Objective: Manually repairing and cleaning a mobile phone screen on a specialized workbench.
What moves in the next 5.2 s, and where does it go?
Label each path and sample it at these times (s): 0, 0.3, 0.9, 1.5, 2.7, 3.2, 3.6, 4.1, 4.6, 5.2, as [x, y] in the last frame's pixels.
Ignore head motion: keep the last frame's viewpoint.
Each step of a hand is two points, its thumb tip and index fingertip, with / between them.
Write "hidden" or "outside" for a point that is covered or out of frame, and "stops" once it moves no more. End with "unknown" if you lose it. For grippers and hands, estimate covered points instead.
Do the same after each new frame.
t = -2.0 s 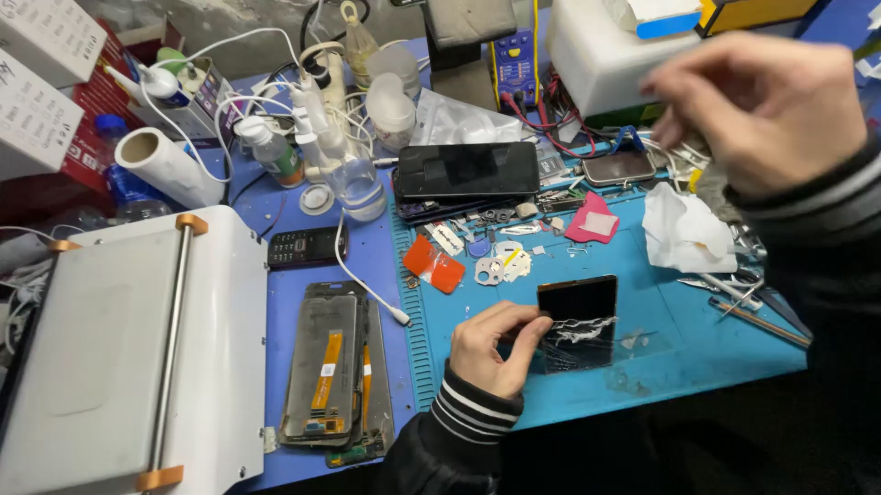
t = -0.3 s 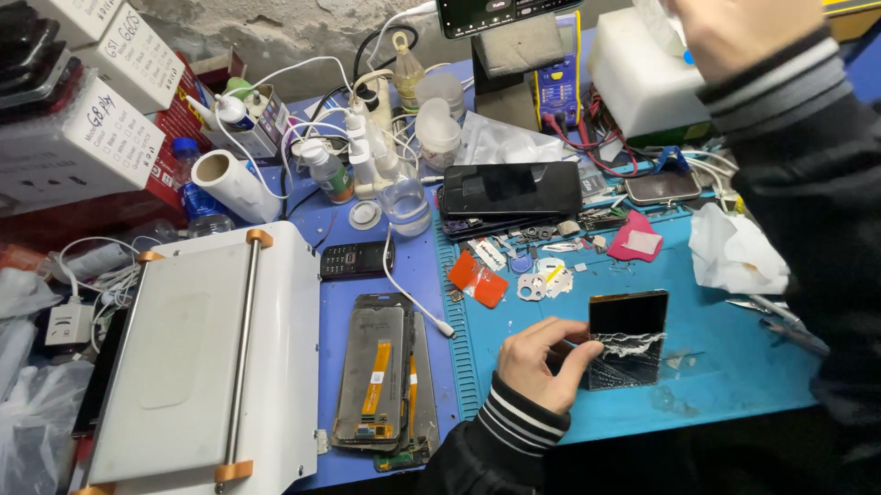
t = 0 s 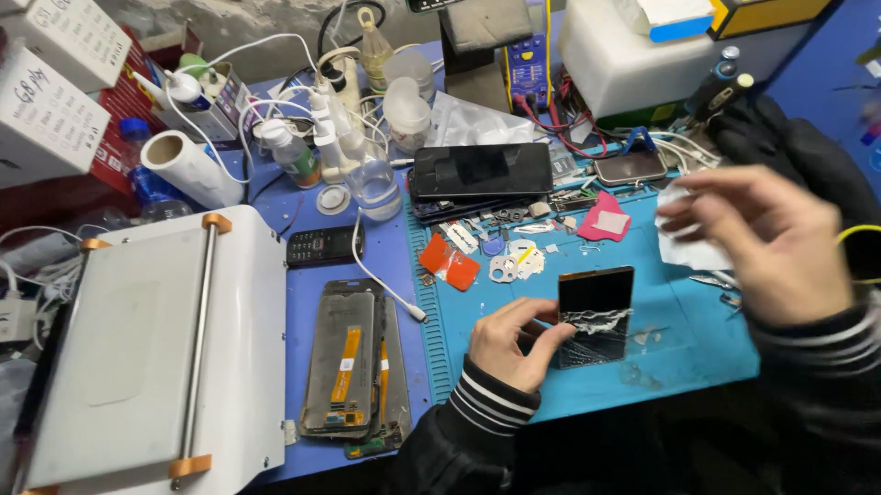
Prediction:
cracked black phone screen: [593, 319] [608, 321] [617, 339] [608, 322] [598, 320] [598, 323] stops
left hand: [569, 322]/[563, 312] [584, 336]/[579, 323] [574, 330]/[583, 337] [577, 332]/[573, 329] [563, 330]/[561, 332] [563, 329]/[563, 336] [575, 350]/[561, 328] [543, 324]/[537, 358] [548, 318]/[553, 319] [550, 320]/[555, 324]
right hand: [687, 200]/[673, 179] [583, 308]/[599, 268] [585, 341]/[617, 304] [604, 318]/[630, 288] [567, 315]/[599, 286] [575, 332]/[594, 289] [565, 322]/[590, 286] [556, 325]/[587, 287] [566, 321]/[582, 290] [557, 322]/[586, 297]

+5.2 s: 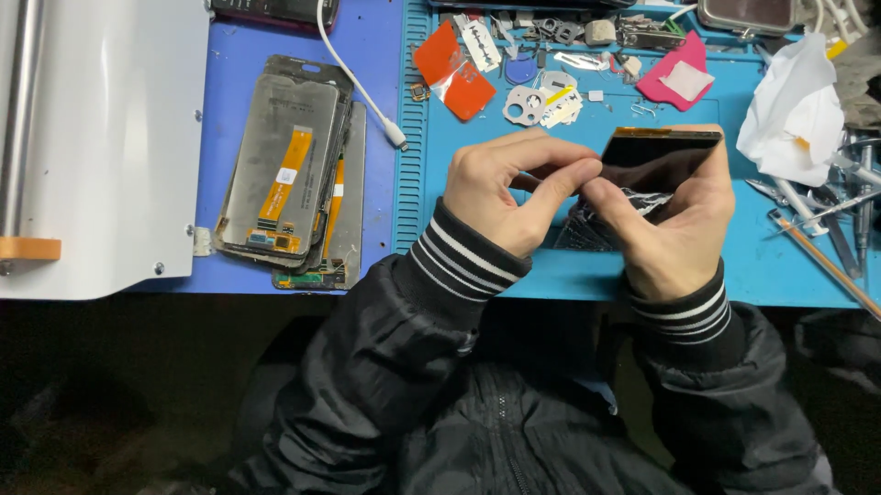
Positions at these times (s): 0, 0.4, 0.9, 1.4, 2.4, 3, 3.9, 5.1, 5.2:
right hand: [588, 175]/[641, 152] [593, 192]/[646, 145] [582, 194]/[643, 144] [579, 190]/[644, 147] [583, 191]/[646, 136] [594, 193]/[650, 137] [604, 177]/[653, 135] [617, 188]/[658, 145] [624, 195]/[656, 135]

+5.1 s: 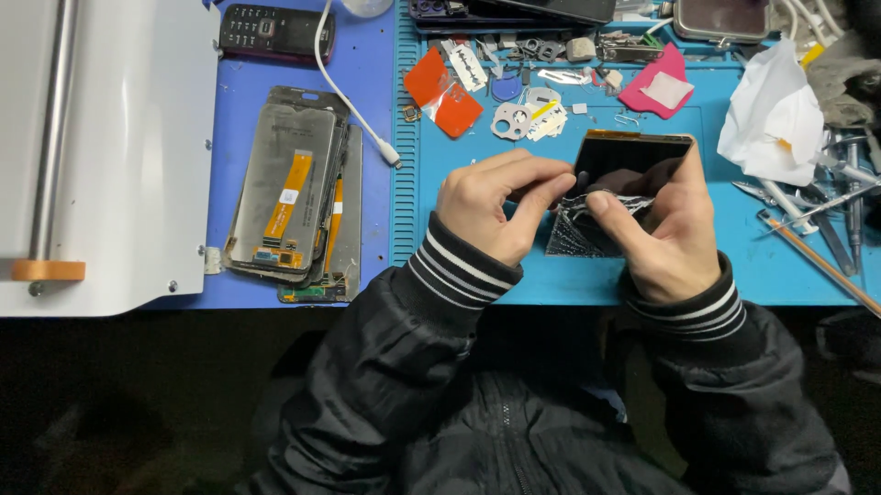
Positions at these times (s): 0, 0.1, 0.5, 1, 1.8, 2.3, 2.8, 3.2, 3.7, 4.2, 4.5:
left hand: [567, 177]/[570, 181] [567, 176]/[571, 184] [571, 179]/[571, 182] [572, 181]/[575, 183] [580, 183]/[577, 189] [580, 184]/[577, 190] [582, 183]/[580, 188] [582, 183]/[580, 188] [587, 179]/[593, 182] [588, 184]/[595, 190] [587, 179]/[593, 182]
right hand: [594, 194]/[630, 152] [599, 200]/[627, 143] [595, 202]/[634, 149] [600, 201]/[637, 159] [598, 183]/[635, 155] [603, 184]/[634, 149] [621, 199]/[641, 148] [616, 207]/[641, 143] [622, 197]/[680, 134] [619, 192]/[687, 112] [613, 201]/[667, 140]

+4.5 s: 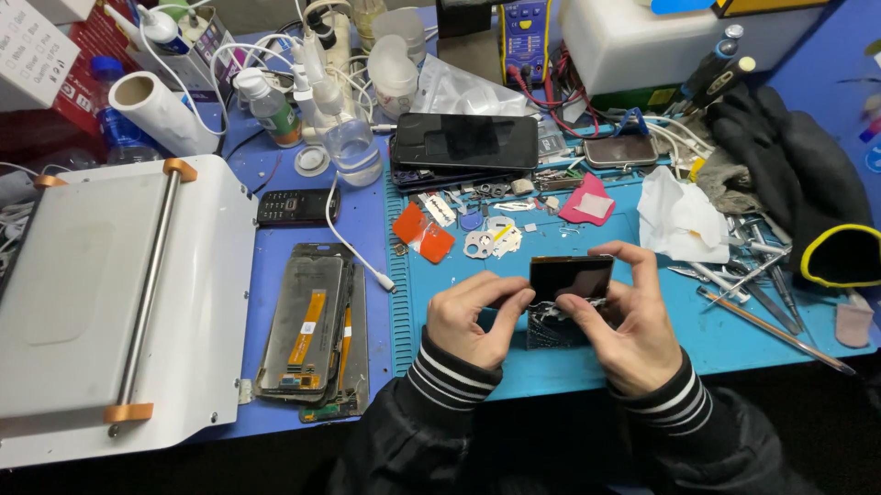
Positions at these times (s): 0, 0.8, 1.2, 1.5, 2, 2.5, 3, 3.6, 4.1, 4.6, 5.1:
right hand: [564, 299]/[592, 247] [573, 278]/[571, 277] [574, 292]/[573, 289] [589, 280]/[586, 286] [597, 286]/[597, 282] [605, 288]/[604, 295] [608, 291]/[601, 291] [621, 256]/[611, 277] [606, 274]/[608, 269] [608, 277]/[609, 270] [604, 275]/[602, 268]

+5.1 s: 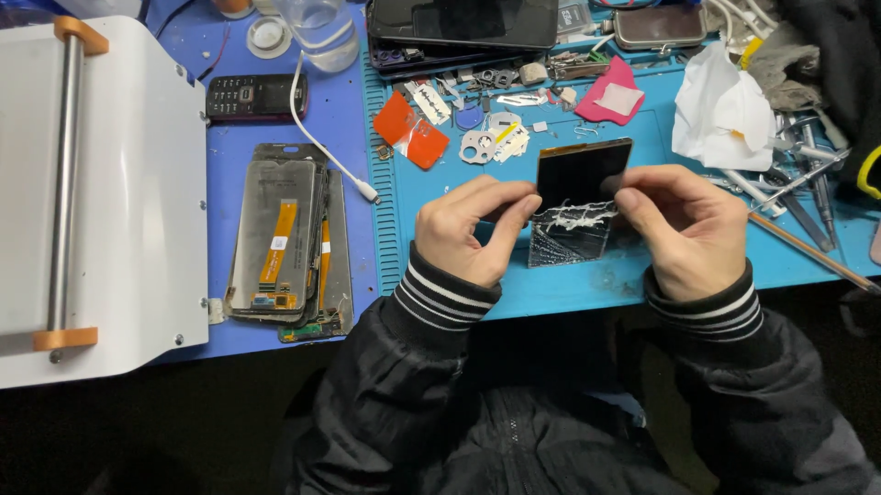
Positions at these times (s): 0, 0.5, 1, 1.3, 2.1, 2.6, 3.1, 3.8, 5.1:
right hand: [622, 190]/[620, 182] [613, 203]/[613, 209] [613, 197]/[612, 211] [612, 215]/[612, 204] [626, 192]/[622, 212] [625, 211]/[622, 209] [600, 220]/[605, 203] [602, 230]/[597, 198] [609, 204]/[611, 218]

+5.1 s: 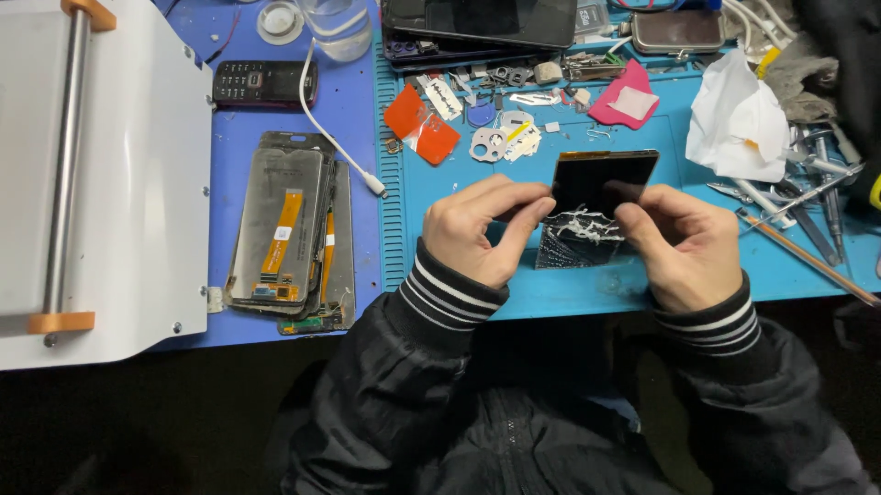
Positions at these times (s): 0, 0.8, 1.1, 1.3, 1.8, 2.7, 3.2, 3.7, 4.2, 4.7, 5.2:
right hand: [621, 207]/[623, 221] [597, 216]/[599, 214] [608, 222]/[604, 185] [595, 209]/[595, 203] [590, 205]/[590, 199] [578, 227]/[587, 216] [578, 220]/[583, 213] [574, 213]/[578, 210] [571, 207]/[578, 207] [577, 210]/[580, 189] [574, 230]/[584, 218]

